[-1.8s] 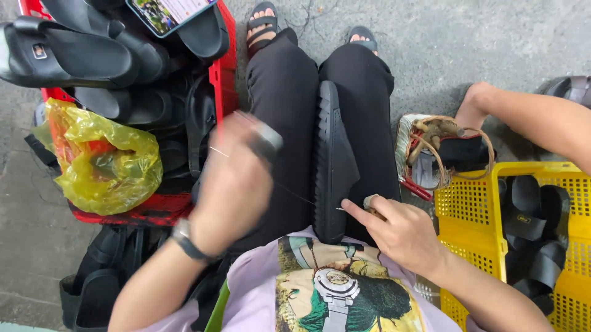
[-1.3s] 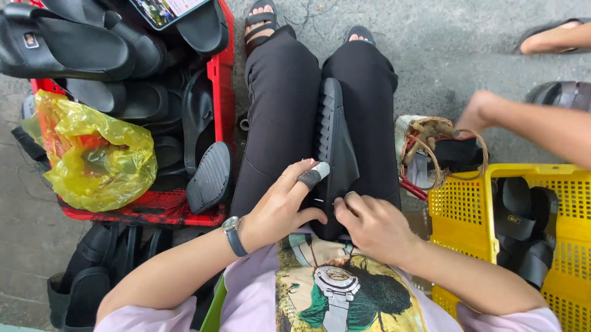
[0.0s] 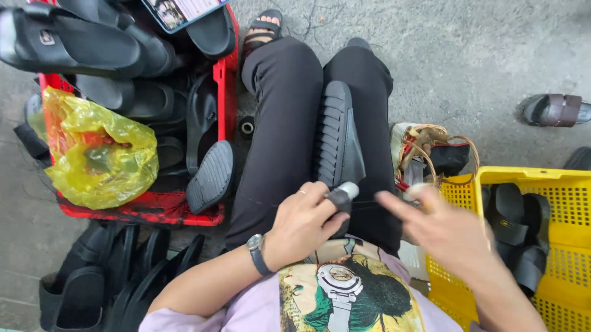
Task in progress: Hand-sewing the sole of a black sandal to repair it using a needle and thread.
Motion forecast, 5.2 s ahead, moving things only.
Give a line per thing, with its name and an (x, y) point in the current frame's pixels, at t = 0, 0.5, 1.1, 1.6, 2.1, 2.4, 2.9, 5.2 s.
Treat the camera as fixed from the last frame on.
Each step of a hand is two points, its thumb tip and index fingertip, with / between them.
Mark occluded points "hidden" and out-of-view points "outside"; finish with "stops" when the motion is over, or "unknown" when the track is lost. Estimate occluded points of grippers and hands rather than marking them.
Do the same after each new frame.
black slide sandal: (338, 155) (330, 156) (306, 172) (340, 173) (372, 175) (350, 150) (350, 150) (303, 153)
sewing awl needle: (408, 199) (383, 222) (353, 250) (356, 235) (387, 225) (370, 205) (374, 200) hidden
left hand: (341, 215)/(337, 205) (323, 227)/(314, 226) (276, 223)/(270, 210) unknown
right hand: (415, 217)/(385, 193) (505, 192)/(499, 196) (358, 254)/(349, 242) (357, 241)/(346, 236) (398, 237)/(396, 217) (378, 219)/(361, 196) (382, 215)/(357, 188) (339, 246)/(330, 224)

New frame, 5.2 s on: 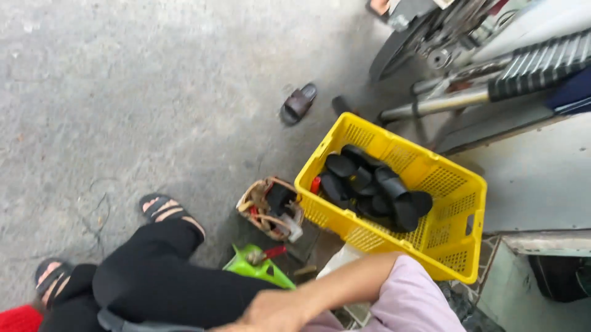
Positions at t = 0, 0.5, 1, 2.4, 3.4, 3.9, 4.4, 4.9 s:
black slide sandal: (139, 326) (145, 317) (152, 307) (152, 294) (152, 305) (165, 309) (231, 271) (132, 299)
sewing awl needle: hidden hidden (211, 302) (213, 298) (223, 303) (228, 305) (203, 304) (183, 303)
black sewing thread: hidden hidden hidden (193, 297) (203, 283) (183, 301) (166, 317) hidden
right hand: outside outside/(264, 329) (232, 295)/(194, 302) (223, 301)/(205, 297) (261, 174)/(254, 166) (231, 313)/(213, 319) (275, 274)/(270, 265) (203, 304)/(180, 301)

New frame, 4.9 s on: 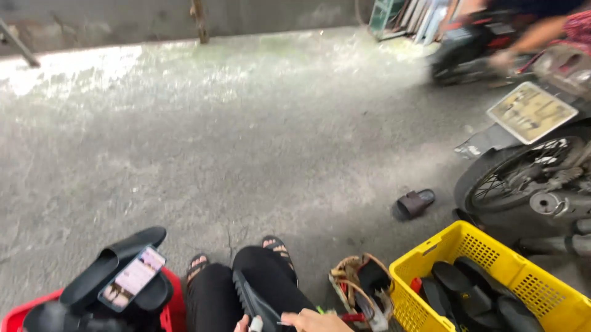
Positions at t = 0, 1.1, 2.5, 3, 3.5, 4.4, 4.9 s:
black slide sandal: (259, 304) (273, 314) outside (273, 318) outside (288, 320) (284, 314)
sewing awl needle: (288, 324) (300, 325) hidden hidden hidden outside (307, 321)
right hand: outside/(287, 321) (313, 331)/(282, 325) outside outside (384, 288)/(374, 285) outside/(303, 325) (325, 326)/(295, 316)

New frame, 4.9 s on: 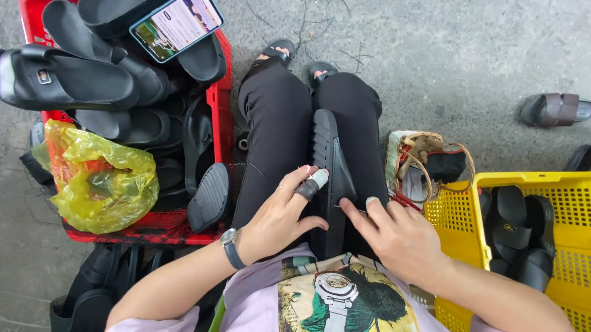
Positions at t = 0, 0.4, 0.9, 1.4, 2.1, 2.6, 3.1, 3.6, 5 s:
sewing awl needle: (355, 209) (344, 215) (363, 209) (354, 214) (354, 221) (377, 212) (371, 222) (357, 207) hidden
black sewing thread: hidden hidden hidden (318, 214) (270, 214) (258, 211) (305, 171) hidden hidden
left hand: (325, 227)/(322, 180) (328, 234)/(329, 182) (326, 229)/(320, 179) (315, 243)/(321, 233) (331, 236)/(331, 235) (323, 230)/(314, 230) (277, 118)/(277, 152) (326, 224)/(318, 182) unknown
right hand: (372, 225)/(345, 198) (348, 222)/(341, 209) (366, 217)/(341, 204) (349, 220)/(350, 202) (370, 233)/(361, 219) (383, 236)/(385, 185) (357, 225)/(354, 209) (369, 215)/(342, 195) (339, 235)/(332, 217)

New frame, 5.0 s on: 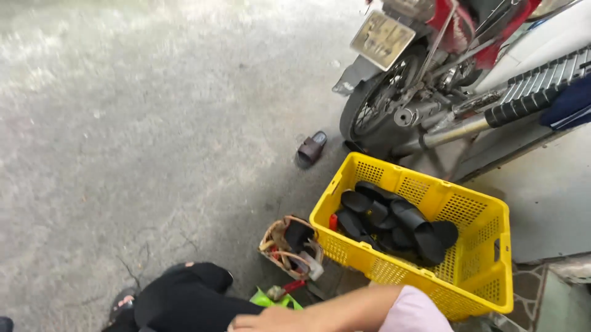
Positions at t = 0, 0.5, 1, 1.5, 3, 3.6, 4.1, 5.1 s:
black slide sandal: hidden hidden outside (207, 329) (184, 322) outside (191, 329) outside
sewing awl needle: hidden hidden (234, 324) (244, 316) (214, 319) (246, 287) (245, 293) (254, 311)
black sewing thread: hidden hidden hidden hidden hidden outside outside (221, 304)

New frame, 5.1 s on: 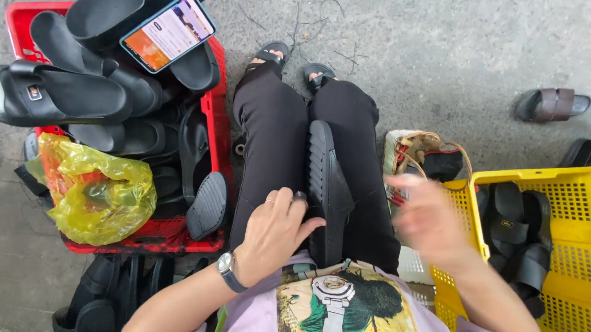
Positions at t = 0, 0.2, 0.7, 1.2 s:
sewing awl needle: (377, 231) (376, 235) (355, 210) (353, 201)
black sewing thread: (366, 197) (346, 190) (294, 169) hidden
left hand: (320, 221)/(299, 215) (317, 220)/(306, 233) (267, 120)/(254, 137) (331, 215)/(305, 197)
right hand: (399, 226)/(404, 214) (368, 237)/(357, 224) (363, 215)/(343, 194) (364, 211)/(339, 194)

